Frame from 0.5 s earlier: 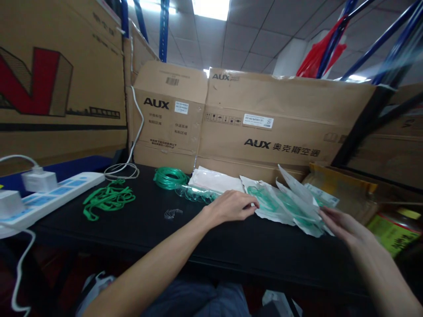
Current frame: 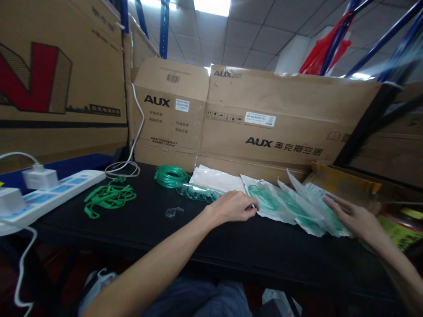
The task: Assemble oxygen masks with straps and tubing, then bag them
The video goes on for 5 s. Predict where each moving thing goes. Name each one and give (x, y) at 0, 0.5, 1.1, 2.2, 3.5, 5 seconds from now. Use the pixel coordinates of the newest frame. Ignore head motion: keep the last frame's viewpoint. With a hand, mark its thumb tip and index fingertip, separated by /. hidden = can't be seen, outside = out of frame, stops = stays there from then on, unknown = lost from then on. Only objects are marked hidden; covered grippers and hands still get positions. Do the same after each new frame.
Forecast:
white pouch with green mask and tubing: (317, 205) (304, 199) (333, 221) stops
clear green oxygen mask: hidden (220, 198) hidden (232, 213) (221, 228) (221, 226)
left hand: (254, 210)/(258, 212) (256, 222)/(261, 222) (244, 199)/(248, 199) (194, 198)/(195, 195) (205, 228)/(205, 232) (207, 230)/(213, 221)
right hand: (327, 202)/(325, 202) (291, 189)/(292, 191) (253, 184)/(248, 182) (228, 215)/(225, 204) (214, 231)/(212, 227) (215, 232)/(210, 227)

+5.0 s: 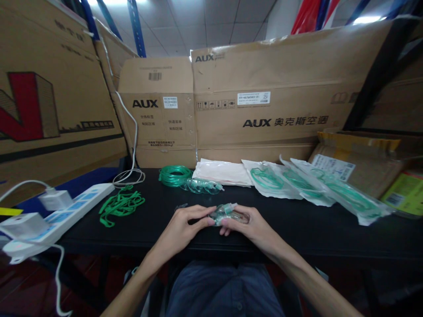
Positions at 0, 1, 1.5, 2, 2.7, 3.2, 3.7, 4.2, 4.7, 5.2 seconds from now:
clear green oxygen mask: (226, 215) (226, 215) (221, 212) (222, 216) (224, 222) (224, 223) (225, 225) (225, 224) (225, 224) (224, 228)
small metal nose clip: (213, 217) (211, 212) (210, 203) (212, 210) (215, 215) (219, 221) stops
left hand: (214, 221)/(219, 211) (212, 215)/(209, 214) (210, 205)/(213, 213) (212, 210)/(212, 218) (212, 215)/(210, 225) (211, 213)/(208, 226) (214, 214)/(212, 228) (213, 218)/(214, 226) stops
right hand: (221, 221)/(216, 217) (223, 224)/(219, 209) (223, 222)/(217, 206) (224, 211)/(220, 214) (221, 211)/(216, 218) (218, 215)/(214, 220) (223, 215)/(219, 225) (223, 215)/(219, 221) (223, 216)/(222, 222) (224, 222)/(220, 228)

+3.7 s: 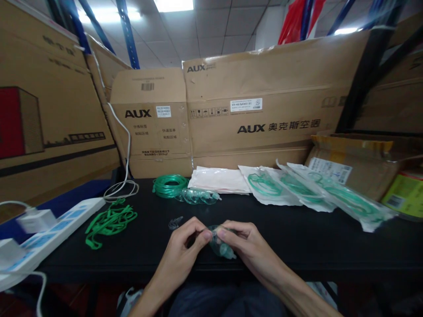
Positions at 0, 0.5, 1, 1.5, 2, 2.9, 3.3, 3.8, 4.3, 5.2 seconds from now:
clear green oxygen mask: (221, 243) (222, 242) (222, 241) (221, 247) (225, 242) (223, 238) (224, 239) (218, 244) (215, 253) (212, 257)
small metal nose clip: (215, 235) (215, 234) (215, 234) (215, 235) (217, 234) (215, 233) (217, 237) (217, 241) (217, 249) (217, 249)
left hand: (210, 231)/(208, 246) (209, 235)/(211, 243) (209, 236)/(210, 243) (210, 235)/(209, 245) (213, 240)/(211, 248) (215, 241)/(216, 241) (217, 246)/(218, 247) (206, 240)/(209, 231) (205, 245)/(210, 244) (206, 246)/(209, 248)
right hand: (218, 232)/(215, 243) (220, 232)/(215, 238) (220, 232)/(218, 239) (221, 241)/(216, 248) (224, 229)/(219, 233) (216, 247)/(214, 231) (217, 247)/(214, 233) (215, 257)/(214, 236) (215, 270)/(217, 246) (211, 274)/(213, 248)

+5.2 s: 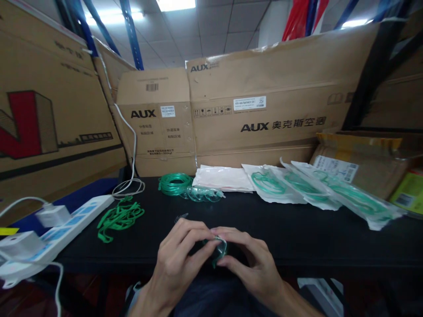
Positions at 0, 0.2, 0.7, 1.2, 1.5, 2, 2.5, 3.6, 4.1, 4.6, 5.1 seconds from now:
clear green oxygen mask: (218, 250) (217, 247) (216, 225) (221, 227) (221, 228) (221, 228) (221, 229) (221, 229) (221, 229) (229, 219) (219, 227)
green elastic strap: hidden hidden hidden hidden (124, 212) (128, 192) (131, 209) (129, 191) (130, 174) (192, 220) (200, 233)
left hand: (211, 240)/(215, 241) (211, 238)/(212, 240) (182, 216)/(181, 213) (118, 215)/(117, 212) (126, 212)/(126, 212) (120, 188)/(120, 186) (136, 203)/(135, 200) (129, 183)/(127, 183) (124, 161)/(123, 159) (175, 162)/(174, 163) (203, 160)/(204, 167)
right hand: (217, 266)/(218, 241) (217, 260)/(216, 238) (218, 224)/(220, 216) (222, 221)/(223, 216) (222, 222)/(223, 216) (222, 221)/(223, 216) (222, 222)/(223, 217) (221, 223)/(223, 217) (223, 222)/(223, 216) (234, 212)/(227, 210) (221, 210)/(209, 212)

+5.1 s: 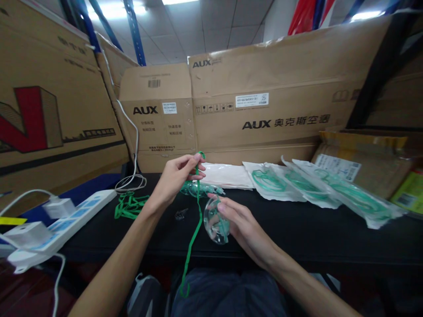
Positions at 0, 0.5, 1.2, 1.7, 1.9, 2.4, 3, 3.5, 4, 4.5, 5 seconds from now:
clear green oxygen mask: (216, 221) (225, 233) (238, 213) stops
green elastic strap: (198, 226) (196, 182) (207, 221) (217, 215) (211, 210) (215, 218) (214, 219) (214, 220) (212, 212) (214, 214) (218, 216)
left hand: (202, 156)/(203, 164) (161, 120)/(168, 125) (203, 182)/(205, 183) (222, 202)/(225, 208) (223, 206)/(226, 208) (224, 209)/(227, 213) (223, 208)/(225, 212) (224, 211)/(225, 215) (224, 210)/(224, 213) (226, 214)/(226, 216) (230, 221)/(229, 210)
right hand: (218, 205)/(207, 207) (219, 228)/(219, 233) (233, 209)/(233, 211) (236, 202)/(229, 204) (232, 210)/(225, 203) (233, 213)/(227, 207) (232, 213)/(225, 203) (233, 213)/(227, 203) (231, 215)/(226, 209) (231, 217)/(242, 202) (230, 219)/(230, 221)

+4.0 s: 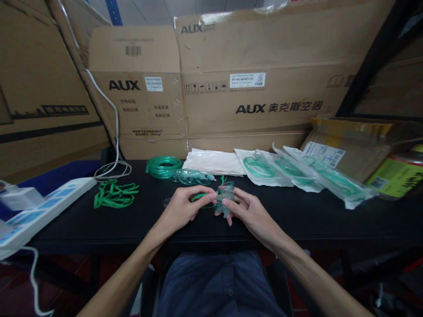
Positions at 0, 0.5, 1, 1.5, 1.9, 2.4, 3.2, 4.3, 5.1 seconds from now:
clear green oxygen mask: (225, 200) (227, 197) (226, 198) (226, 200) (223, 199) (222, 197) (251, 184) (259, 184) (246, 186)
green elastic strap: (203, 199) (205, 201) (209, 202) (214, 204) (214, 205) (220, 200) (223, 191) (236, 217) (230, 241)
left hand: (215, 196)/(215, 200) (218, 201)/(217, 203) (221, 207)/(221, 196) (222, 209)/(223, 202) (216, 208)/(219, 203) (212, 205)/(215, 200) (216, 204)/(218, 192) (216, 178)/(217, 176) (224, 177)/(225, 177)
right hand: (222, 201)/(217, 195) (222, 203)/(234, 188) (222, 205)/(221, 207) (223, 203)/(226, 207) (225, 201)/(229, 206) (235, 194)/(237, 200) (248, 184)/(254, 174) (262, 181)/(266, 173) (252, 185)/(250, 178)

